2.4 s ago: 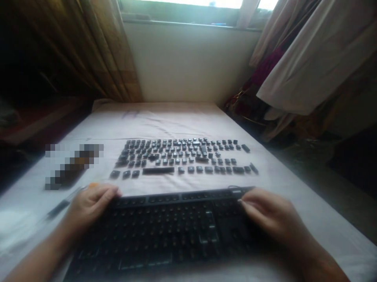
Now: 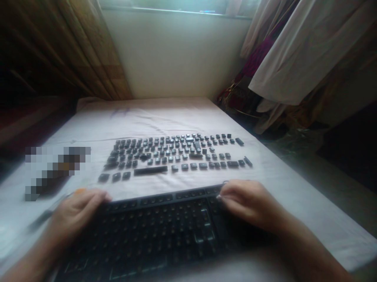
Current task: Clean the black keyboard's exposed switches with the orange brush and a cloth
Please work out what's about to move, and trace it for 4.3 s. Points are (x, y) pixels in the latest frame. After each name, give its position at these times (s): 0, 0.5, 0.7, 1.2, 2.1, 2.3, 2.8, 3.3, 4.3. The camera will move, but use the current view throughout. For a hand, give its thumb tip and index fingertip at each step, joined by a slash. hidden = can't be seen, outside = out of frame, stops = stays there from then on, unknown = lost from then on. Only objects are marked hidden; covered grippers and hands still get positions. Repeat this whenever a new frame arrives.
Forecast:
right hand: (226, 196)/(225, 203) (224, 197)/(226, 205) (223, 198)/(226, 207) (224, 198)/(224, 205) (223, 195)/(222, 203) (219, 196)/(218, 204) (217, 197)/(217, 206) (216, 199)/(217, 206) (222, 189)/(220, 196)

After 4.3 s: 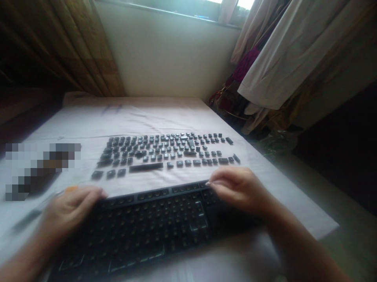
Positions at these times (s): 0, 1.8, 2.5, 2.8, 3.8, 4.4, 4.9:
small white cleaning wipe: (209, 183) (195, 195) (194, 192) (187, 196) (184, 199) stops
left hand: (100, 193)/(101, 198) (88, 194)/(91, 202) (90, 194)/(93, 201) (90, 193)/(93, 200) (91, 195)/(96, 201) stops
right hand: (215, 181)/(213, 187) (200, 193)/(197, 199) (200, 188)/(199, 196) (193, 192)/(192, 198) (190, 197)/(189, 204) stops

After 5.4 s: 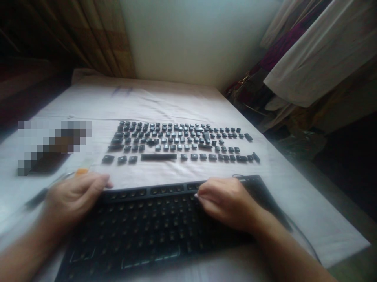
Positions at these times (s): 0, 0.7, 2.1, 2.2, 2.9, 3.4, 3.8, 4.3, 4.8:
small white cleaning wipe: (196, 196) (192, 197) (192, 196) (191, 196) (191, 197) (191, 196) (192, 196) (196, 193) (193, 188)
right hand: (203, 193)/(202, 200) (198, 195)/(198, 202) (198, 194)/(196, 201) (199, 195)/(197, 203) (198, 195)/(197, 203) (198, 195)/(196, 202) (198, 195)/(196, 202) (202, 190)/(199, 197) (201, 187)/(196, 195)

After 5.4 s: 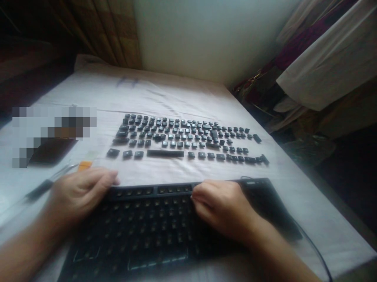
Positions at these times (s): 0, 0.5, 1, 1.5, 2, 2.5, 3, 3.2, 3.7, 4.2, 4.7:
small white cleaning wipe: (191, 197) (192, 198) (192, 198) (193, 198) (208, 180) (191, 199) stops
left hand: (112, 176)/(116, 185) (111, 177)/(115, 185) (111, 176)/(115, 184) (111, 176)/(115, 185) (114, 177)/(117, 188) (114, 175)/(120, 183) (104, 164)/(111, 154) (103, 163)/(108, 151) (105, 164)/(110, 151) (103, 167)/(110, 153) (102, 169)/(111, 155)
right hand: (199, 195)/(198, 204) (200, 197)/(198, 206) (200, 197)/(199, 206) (201, 195)/(199, 203) (215, 182)/(211, 184) (200, 195)/(197, 204) (198, 199)/(197, 208) (199, 200)/(198, 212) (198, 200)/(196, 208) (199, 199)/(196, 211) (197, 200)/(195, 207)

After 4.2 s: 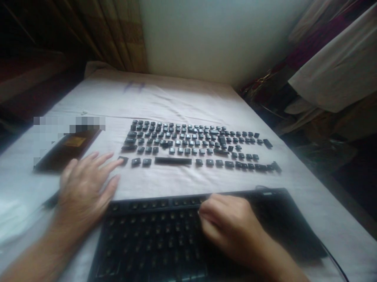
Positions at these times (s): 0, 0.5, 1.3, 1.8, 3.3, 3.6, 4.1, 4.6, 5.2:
small white cleaning wipe: (199, 211) (199, 212) (201, 213) (195, 215) (198, 211) (201, 203) (191, 212) (188, 210) (188, 209)
right hand: (209, 211)/(206, 223) (207, 211)/(205, 220) (210, 213)/(206, 220) (204, 215)/(203, 226) (207, 211)/(202, 218) (207, 202)/(203, 209) (199, 208)/(196, 219) (196, 209)/(194, 219) (195, 207)/(193, 218)

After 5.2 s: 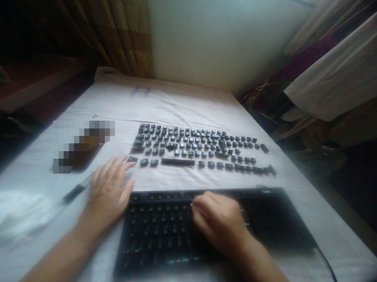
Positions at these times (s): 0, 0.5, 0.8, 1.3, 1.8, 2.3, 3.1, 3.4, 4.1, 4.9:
small white cleaning wipe: (192, 204) (192, 205) (192, 205) (202, 200) (186, 206) (185, 206) (184, 207) (184, 206) (185, 205) (176, 206)
left hand: (129, 178)/(132, 165) (130, 178)/(134, 164) (130, 179)/(133, 165) (130, 179)/(135, 166) (131, 179)/(135, 165) (132, 179)/(136, 166) (132, 179)/(136, 166) (131, 179)/(137, 166) (130, 180)/(136, 166) (133, 182)/(135, 180)
right hand: (198, 203)/(197, 213) (199, 203)/(196, 212) (199, 203)/(196, 212) (210, 200)/(205, 207) (194, 205)/(191, 214) (192, 205)/(190, 214) (191, 205)/(190, 215) (192, 204)/(189, 214) (192, 204)/(189, 213) (185, 204)/(183, 216)

